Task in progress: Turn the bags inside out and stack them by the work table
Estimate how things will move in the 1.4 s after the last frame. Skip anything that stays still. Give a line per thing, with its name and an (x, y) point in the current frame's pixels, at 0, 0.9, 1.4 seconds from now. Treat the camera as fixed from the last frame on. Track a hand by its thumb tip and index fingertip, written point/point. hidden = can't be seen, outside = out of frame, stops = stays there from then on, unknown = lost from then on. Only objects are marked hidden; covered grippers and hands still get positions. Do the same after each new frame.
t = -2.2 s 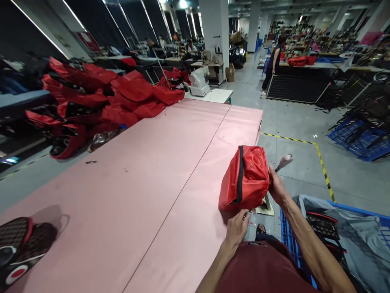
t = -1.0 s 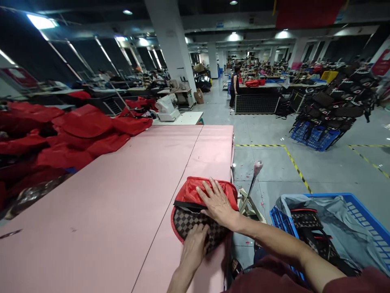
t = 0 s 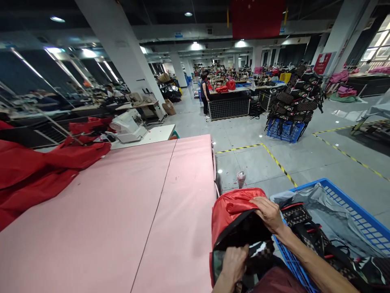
checkered shark-print backpack with red lining: (241, 234) (240, 174) (240, 173)
left hand: (253, 266)/(251, 248) (230, 172)/(232, 173) (229, 166)/(232, 177)
right hand: (256, 207)/(247, 202) (240, 165)/(245, 169) (233, 159)/(241, 164)

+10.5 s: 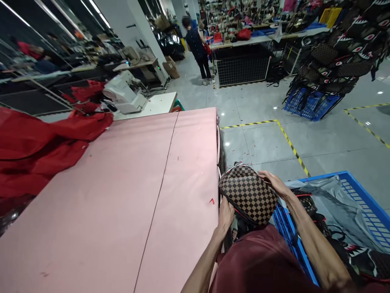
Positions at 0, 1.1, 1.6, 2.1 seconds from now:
checkered shark-print backpack with red lining: (249, 199) hidden hidden outside

